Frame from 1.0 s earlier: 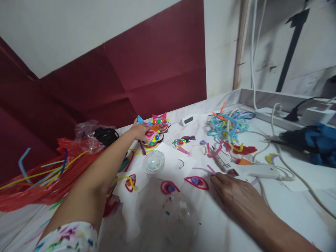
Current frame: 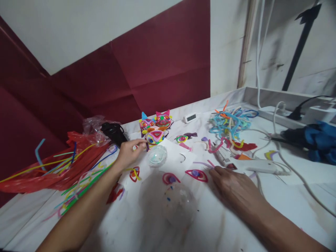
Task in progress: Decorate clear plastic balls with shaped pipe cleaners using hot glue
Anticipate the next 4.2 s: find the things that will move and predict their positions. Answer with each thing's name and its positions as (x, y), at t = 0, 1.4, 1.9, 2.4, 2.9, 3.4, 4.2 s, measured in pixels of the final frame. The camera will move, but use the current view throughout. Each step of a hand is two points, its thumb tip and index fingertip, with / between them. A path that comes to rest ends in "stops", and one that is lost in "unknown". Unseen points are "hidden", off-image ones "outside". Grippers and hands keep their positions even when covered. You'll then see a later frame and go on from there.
clear plastic half ball with colored specks: (179, 204) (178, 208) (176, 212) (176, 212) (176, 211) (176, 207) (176, 205)
magenta pipe cleaner eye with purple bead: (170, 179) (170, 179) (170, 179) (180, 158) (183, 156) stops
magenta pipe cleaner eye with purple bead: (197, 175) (197, 175) (197, 175) (197, 175) (194, 172) (195, 159) (199, 154)
left hand: (145, 144)/(147, 142) (173, 233)/(171, 187) (170, 235)/(169, 192) (169, 231)/(169, 192) (169, 230)/(169, 191) (168, 224)/(168, 189) (165, 218)/(169, 188)
right hand: (221, 179)/(214, 180) (175, 219)/(174, 187) (172, 182)/(176, 180) (180, 157)/(182, 156) (197, 179)/(200, 175) (195, 160)/(198, 155) (182, 143)/(184, 140)

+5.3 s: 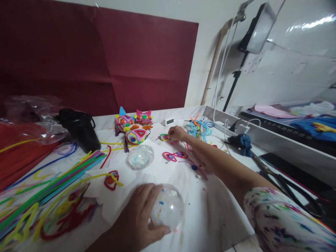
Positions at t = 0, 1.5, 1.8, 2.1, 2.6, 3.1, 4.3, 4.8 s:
clear plastic half ball with colored specks: (167, 208) (167, 207) (167, 206) (167, 207) (168, 215) (168, 209) stops
pink pipe cleaner eye with blue bead: hidden (163, 137) (164, 136) (166, 140) (161, 163) (178, 147) (180, 170) (180, 170)
green and yellow pipe cleaner eye: (165, 137) (163, 148) stops
left hand: (158, 224)/(163, 189) (155, 221)/(161, 189) (155, 220)/(162, 188) (160, 221)/(162, 189) (173, 235)/(165, 191) (165, 229)/(164, 189) (166, 234)/(165, 188) (166, 236)/(163, 188)
right hand: (166, 135)/(167, 133) (163, 137)/(164, 135) (166, 136)/(166, 134) (170, 139)/(171, 140) (165, 165)/(166, 161) (182, 149)/(184, 147) (190, 163)/(191, 168) (203, 165)/(202, 172)

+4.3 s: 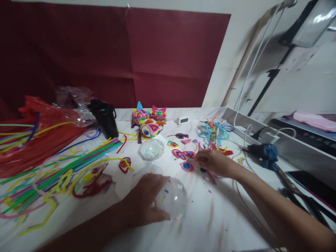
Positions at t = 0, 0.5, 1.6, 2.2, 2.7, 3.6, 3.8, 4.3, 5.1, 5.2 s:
pink pipe cleaner triangle: (186, 141) (186, 141) (186, 141) (186, 141) (186, 141) (185, 140) (183, 137) (186, 154) (154, 172) (155, 171)
left hand: (166, 218)/(170, 179) (165, 220)/(168, 179) (171, 222)/(172, 178) (170, 222)/(172, 179) (168, 220)/(170, 178) (167, 219)/(169, 179) (168, 220)/(170, 179) (163, 192)/(165, 174) (160, 177)/(157, 178) (160, 177)/(157, 177)
right hand: (198, 162)/(198, 166) (212, 166)/(210, 173) (207, 171)/(206, 172) (199, 170)/(201, 174) (205, 166)/(205, 174) (185, 141)/(183, 142) (188, 140)/(185, 139) (194, 159)/(195, 153) (176, 172)/(172, 169) (181, 165)/(176, 161)

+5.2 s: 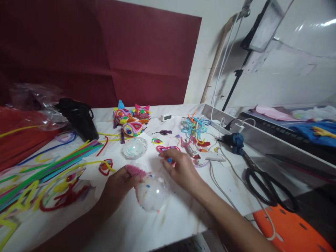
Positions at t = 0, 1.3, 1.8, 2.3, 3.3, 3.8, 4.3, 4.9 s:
pink pipe cleaner triangle: (135, 171) (139, 170) (140, 170) (143, 173) hidden hidden (137, 174) (137, 174)
long hot pink pipe cleaner: hidden (172, 141) (166, 143) (165, 144) (156, 179) (152, 166) (152, 160) (151, 157)
left hand: (141, 175)/(139, 177) (140, 176)/(139, 179) (142, 176)/(141, 175) (139, 174)/(141, 169) (149, 166)/(153, 171) (145, 169)/(147, 172) (138, 162)/(140, 166) (132, 162)/(135, 167)
right hand: (162, 161)/(157, 157) (174, 143)/(175, 144) (174, 145)/(174, 141) (174, 147)/(174, 143) (158, 164)/(159, 161) (157, 165)/(164, 169) (162, 159)/(169, 167) (166, 155)/(171, 160)

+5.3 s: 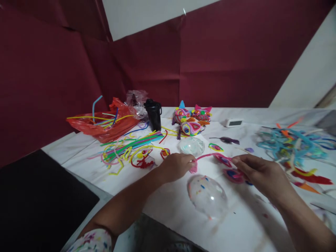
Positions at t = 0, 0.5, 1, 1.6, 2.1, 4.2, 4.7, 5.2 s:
long hot pink pipe cleaner: (214, 155) (214, 154) (216, 153) (215, 153) (216, 153) (223, 152) stops
long pale pink pipe cleaner: hidden hidden hidden hidden hidden (114, 138) (114, 138) (124, 139)
bunch of long multicolored pipe cleaners: (133, 145) (139, 140) (139, 140) (139, 140) (140, 140) (142, 138) (138, 140) (135, 143)
left hand: (194, 162)/(196, 164) (149, 140)/(149, 135) unknown
right hand: (231, 160)/(233, 163) (236, 162)/(233, 163) (240, 161)/(237, 162) (238, 161)/(235, 162) (238, 161)/(235, 162) (240, 155)/(239, 159) unknown

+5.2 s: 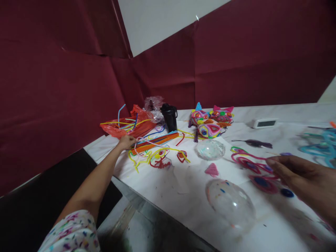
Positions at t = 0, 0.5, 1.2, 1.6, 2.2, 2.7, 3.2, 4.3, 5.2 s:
long hot pink pipe cleaner: (248, 156) (254, 151) (281, 139) (298, 155) (294, 157) (294, 157) (294, 157) hidden hidden
long pale pink pipe cleaner: (143, 141) (134, 131) (191, 123) (200, 130) (213, 147) (221, 151) (218, 142) (221, 140) (221, 143)
left hand: (137, 140)/(135, 140) (129, 122)/(132, 125) (187, 128)/(187, 132) (194, 134)/(194, 137) (201, 148)/(204, 151) (206, 153)/(207, 153) (194, 143)/(195, 141) (187, 142)/(190, 140) (182, 146)/(190, 142)
right hand: (269, 164)/(269, 162) (278, 161)/(275, 162) (305, 151)/(301, 154) (311, 158)/(306, 154) (247, 160)/(241, 144) (238, 159)/(234, 159) (253, 154)/(248, 154) (280, 150)/(273, 152) (288, 152)/(281, 156)

